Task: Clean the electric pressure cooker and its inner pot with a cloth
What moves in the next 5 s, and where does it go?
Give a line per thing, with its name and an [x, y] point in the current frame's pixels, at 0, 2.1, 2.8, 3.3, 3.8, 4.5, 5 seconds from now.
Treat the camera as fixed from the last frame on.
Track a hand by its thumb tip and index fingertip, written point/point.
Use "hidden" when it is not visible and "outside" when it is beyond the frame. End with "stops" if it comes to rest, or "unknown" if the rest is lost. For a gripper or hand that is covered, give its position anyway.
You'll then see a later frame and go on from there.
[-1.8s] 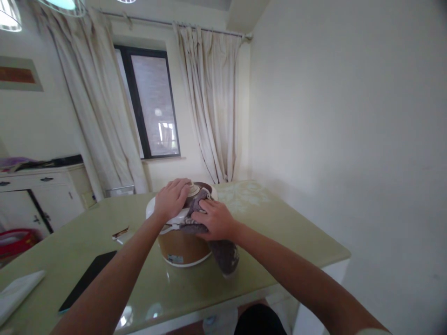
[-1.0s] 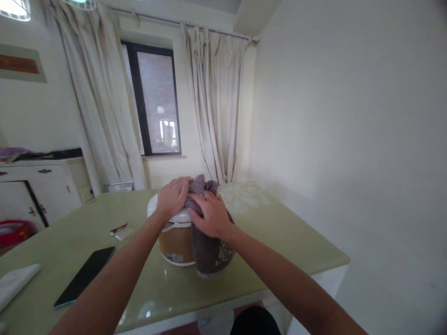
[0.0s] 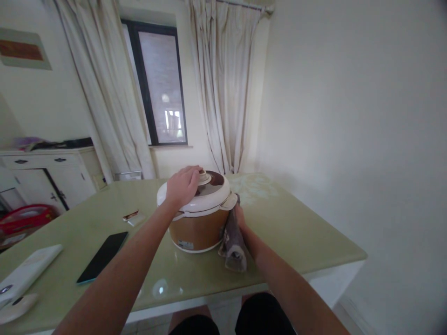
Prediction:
grey-purple patterned cloth: hidden [233, 187] hidden hidden [239, 243] [259, 234] [255, 248]

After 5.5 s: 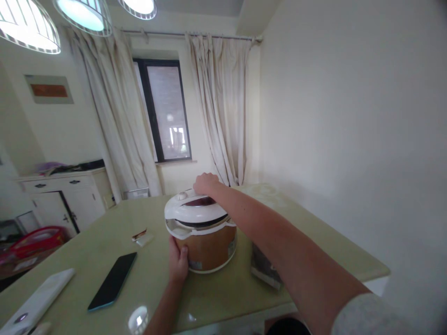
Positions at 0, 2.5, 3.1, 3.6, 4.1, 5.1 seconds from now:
grey-purple patterned cloth: [264, 267] [264, 267] [299, 251] [299, 216] [273, 238] [266, 245]
round white pressure cooker lid: [198, 206] [264, 223] [257, 218] [262, 228] [262, 231] [267, 234]
left hand: [184, 243]/[175, 230] [248, 234]/[247, 234] [246, 233]/[245, 232] [248, 239]/[247, 236] [245, 239]/[232, 228] [239, 236]/[236, 225]
right hand: [197, 185]/[198, 183] [276, 235]/[269, 239] [306, 251]/[303, 238] [299, 208]/[306, 197] [256, 246]/[254, 226] [251, 238]/[248, 223]

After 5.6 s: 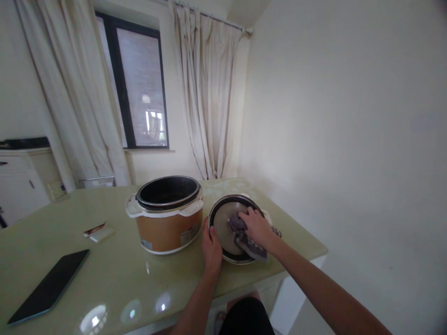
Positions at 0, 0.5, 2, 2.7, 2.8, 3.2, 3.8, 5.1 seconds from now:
grey-purple patterned cloth: [247, 236] [232, 240] [233, 240] [232, 243] [241, 241] [231, 226] [244, 221] [228, 237]
right hand: [248, 227]/[238, 216] [220, 237]/[218, 224] [237, 243]/[228, 230] [236, 245]/[225, 236] [246, 240]/[234, 235] [226, 223]/[225, 209] [246, 215]/[242, 206] [226, 244]/[224, 228]

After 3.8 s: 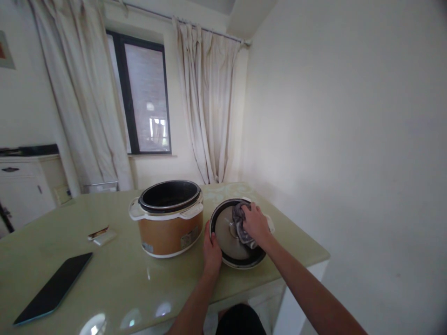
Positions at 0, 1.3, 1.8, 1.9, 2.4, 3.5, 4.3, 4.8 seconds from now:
grey-purple patterned cloth: [244, 225] [228, 241] [242, 231] [242, 225] [231, 243] [226, 241] [262, 270] [230, 256]
right hand: [247, 219]/[242, 210] [227, 249]/[224, 232] [250, 226]/[240, 215] [246, 218]/[242, 207] [240, 253]/[227, 236] [223, 243]/[216, 231] [250, 256]/[242, 249] [225, 244]/[217, 233]

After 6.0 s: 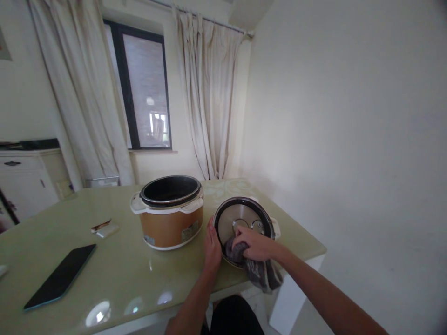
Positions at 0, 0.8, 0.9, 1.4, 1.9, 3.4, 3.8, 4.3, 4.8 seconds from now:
grey-purple patterned cloth: [254, 264] [253, 233] [245, 220] [228, 245] [248, 259] [246, 231] [240, 240] [241, 228] [228, 237]
round white pressure cooker lid: [243, 231] [237, 227] [238, 229] [238, 228] [241, 230] [232, 230] stops
left hand: [211, 226]/[213, 217] [210, 227]/[209, 217] [210, 227]/[209, 217] [205, 227]/[210, 219] [209, 224]/[212, 217] [244, 229]/[248, 214] [236, 242]/[236, 230] [238, 225]/[243, 213] [226, 239]/[226, 229]
right hand: [244, 254]/[232, 254] [251, 228]/[246, 230] [243, 212]/[240, 215] [223, 234]/[211, 225] [239, 252]/[225, 252] [257, 225]/[258, 216] [256, 226]/[257, 218] stops

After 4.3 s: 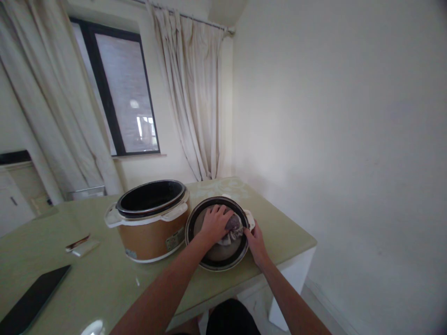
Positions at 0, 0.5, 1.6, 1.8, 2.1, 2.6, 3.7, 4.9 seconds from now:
grey-purple patterned cloth: [230, 229] [217, 240] [234, 229] [229, 242] [217, 222] [231, 226] [214, 225] [230, 226]
left hand: [227, 226]/[232, 213] [215, 243]/[215, 231] [235, 228]/[237, 217] [221, 243]/[228, 237] [206, 219]/[216, 211] [231, 236]/[231, 218] [215, 225]/[217, 213] [234, 226]/[232, 214]

